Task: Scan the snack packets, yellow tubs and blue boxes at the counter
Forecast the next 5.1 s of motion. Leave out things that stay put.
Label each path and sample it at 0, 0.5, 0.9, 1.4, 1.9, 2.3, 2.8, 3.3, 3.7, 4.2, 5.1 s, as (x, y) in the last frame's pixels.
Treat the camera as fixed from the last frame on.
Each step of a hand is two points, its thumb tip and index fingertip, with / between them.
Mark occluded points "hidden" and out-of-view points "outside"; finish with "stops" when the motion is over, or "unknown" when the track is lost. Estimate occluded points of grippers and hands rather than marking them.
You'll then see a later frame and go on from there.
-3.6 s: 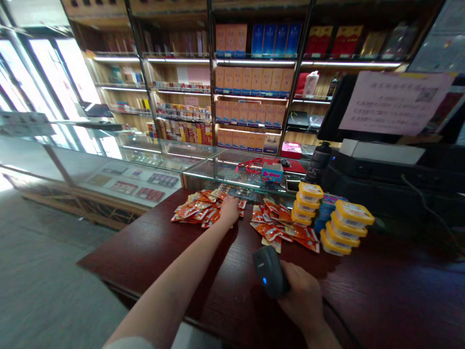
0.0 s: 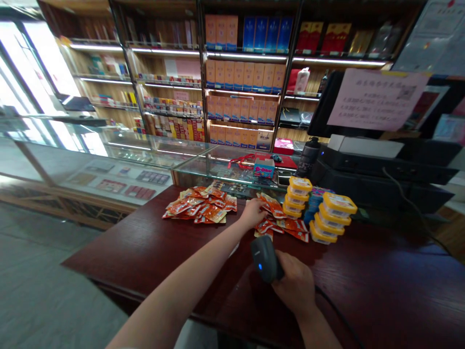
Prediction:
dark gray barcode scanner: (266, 259) (266, 260) (266, 260) (266, 262) (261, 253) (239, 236) (236, 235) (258, 263) (261, 265) stops
orange snack packet: hidden hidden hidden (208, 212) (211, 206) (212, 208) (212, 207) (218, 208) (251, 227) (258, 218) hidden
left hand: (266, 213)/(269, 208) (234, 212)/(237, 208) (227, 198)/(228, 199) (211, 208)/(207, 209) (218, 214)/(207, 204) (219, 216)/(214, 211) (218, 216)/(214, 211) (222, 217)/(219, 211) (243, 219)/(240, 218) (259, 230)/(258, 220) (211, 223)/(216, 220)
right hand: (277, 270)/(271, 256) (277, 270)/(271, 256) (277, 271)/(271, 256) (275, 271)/(271, 257) (265, 266)/(263, 255) (229, 254)/(234, 246) (225, 250)/(227, 241) (271, 279)/(263, 261) (269, 275)/(267, 260) (272, 274)/(269, 260) (274, 276)/(270, 261)

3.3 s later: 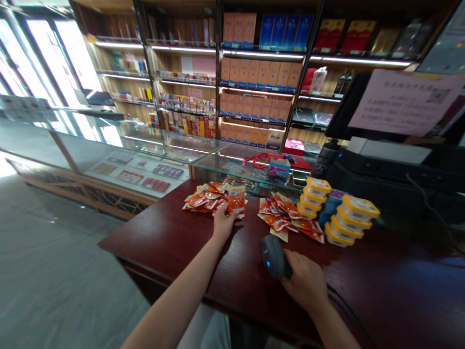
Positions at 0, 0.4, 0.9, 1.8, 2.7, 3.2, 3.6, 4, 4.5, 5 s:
dark gray barcode scanner: (275, 257) (279, 259) (280, 257) (281, 260) (278, 257) (264, 239) (265, 240) (268, 246) (265, 242) (259, 244)
orange snack packet: (236, 202) (268, 222) (273, 215) hidden hidden hidden hidden hidden hidden hidden
orange snack packet: hidden hidden hidden (230, 210) (228, 220) (231, 213) stops
left hand: (240, 211)/(236, 205) (261, 213)/(256, 213) (275, 226)/(274, 216) (228, 216)/(233, 214) (235, 212)/(236, 208) (241, 217)/(239, 203) (241, 217)/(240, 206) (242, 217)/(241, 211) (243, 217)/(243, 211) (244, 217)/(239, 208)
right hand: (288, 272)/(280, 255) (286, 269)/(284, 255) (289, 268)/(286, 254) (291, 270)/(287, 256) (286, 268)/(281, 254) (254, 257)/(254, 242) (255, 256)/(253, 246) (259, 261)/(257, 254) (256, 258)/(254, 253) (254, 260)/(253, 249)

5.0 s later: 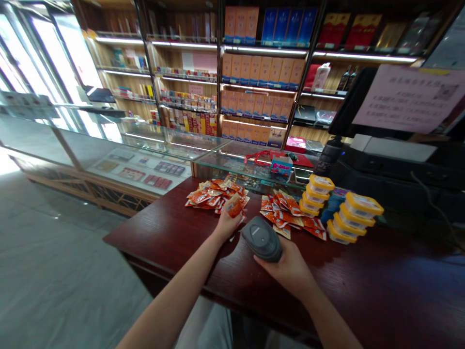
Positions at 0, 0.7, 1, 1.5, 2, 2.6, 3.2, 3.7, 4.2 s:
dark gray barcode scanner: (262, 239) (279, 259) (281, 258) (283, 258) (282, 258) (283, 259) (278, 243) (262, 226) hidden
orange snack packet: (234, 207) (257, 202) (282, 199) hidden hidden hidden hidden hidden hidden
left hand: (247, 214)/(242, 205) (262, 207)/(260, 202) (288, 198)/(284, 200) (288, 209)/(289, 200) (245, 207)/(235, 199) (240, 197)/(234, 201) (241, 204)/(232, 201) (241, 210)/(233, 204) (241, 210)/(234, 204)
right hand: (258, 256)/(257, 245) (286, 267)/(285, 254) (290, 264)/(287, 253) (292, 266)/(287, 252) (292, 267)/(287, 254) (289, 266)/(287, 253) (278, 255)/(277, 246) (253, 241)/(255, 235) unknown

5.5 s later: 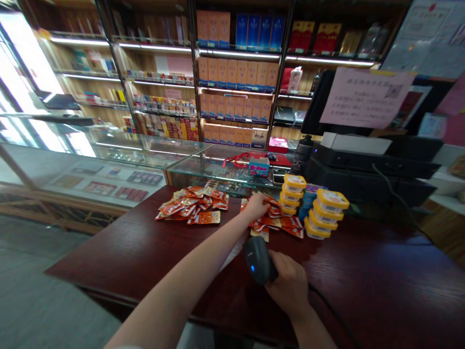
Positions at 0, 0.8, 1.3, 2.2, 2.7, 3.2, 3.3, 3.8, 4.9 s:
dark gray barcode scanner: (259, 260) (259, 262) (260, 263) (262, 241) (245, 239) (246, 244) (246, 245) (260, 259) (263, 260)
orange snack packet: hidden hidden (205, 208) (224, 221) (221, 214) (221, 214) (221, 214) (226, 213) (251, 211)
left hand: (268, 207)/(271, 205) (227, 208)/(224, 211) (193, 201)/(196, 206) (221, 227)/(216, 209) (217, 218)/(217, 218) (217, 218)/(216, 218) (216, 217)/(215, 217) (223, 214)/(221, 214) (245, 209)/(249, 208)
right hand: (269, 270)/(265, 256) (269, 272)/(264, 258) (269, 272)/(264, 259) (255, 256)/(258, 244) (233, 256)/(243, 254) unknown

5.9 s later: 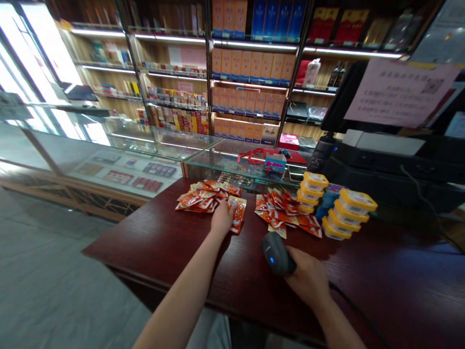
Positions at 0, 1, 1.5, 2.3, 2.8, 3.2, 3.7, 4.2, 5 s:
dark gray barcode scanner: (278, 254) hidden hidden (277, 247) (300, 259) (326, 264) (308, 258) (292, 257) (291, 252)
orange snack packet: (236, 213) (234, 204) (238, 204) (240, 202) (257, 202) (303, 223) (310, 233) stops
orange snack packet: hidden hidden hidden hidden hidden hidden (235, 190) (237, 196) (240, 206)
left hand: (236, 205)/(231, 207) (240, 210)/(231, 204) (242, 211)/(233, 206) (242, 208)/(237, 204) (258, 209)/(251, 203) (292, 223)/(293, 216) (254, 210)/(257, 209) (237, 192)/(239, 195) (248, 216)/(235, 210)

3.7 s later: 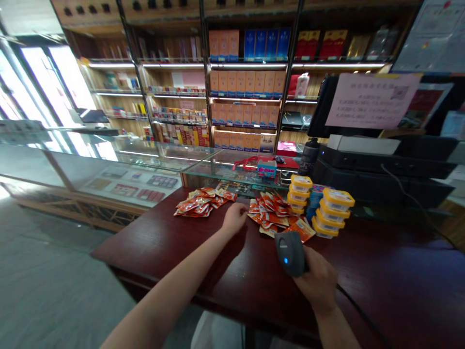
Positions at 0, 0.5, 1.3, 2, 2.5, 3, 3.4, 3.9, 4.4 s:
dark gray barcode scanner: (291, 254) (279, 255) (278, 250) (266, 250) (257, 249) (278, 267) (281, 261) (277, 267) (278, 269)
orange snack packet: (227, 196) (229, 201) (232, 210) (231, 211) (235, 210) (266, 216) (279, 209) hidden hidden
left hand: (246, 213)/(248, 213) (231, 198)/(234, 200) (238, 218)/(228, 214) (235, 221)/(232, 216) (237, 222)/(233, 215) (260, 220)/(259, 212) (282, 216)/(282, 213) (226, 216)/(230, 214) (189, 202)/(175, 208)
right hand: (295, 259)/(295, 249) (289, 260)/(284, 250) (286, 261)/(282, 246) unknown

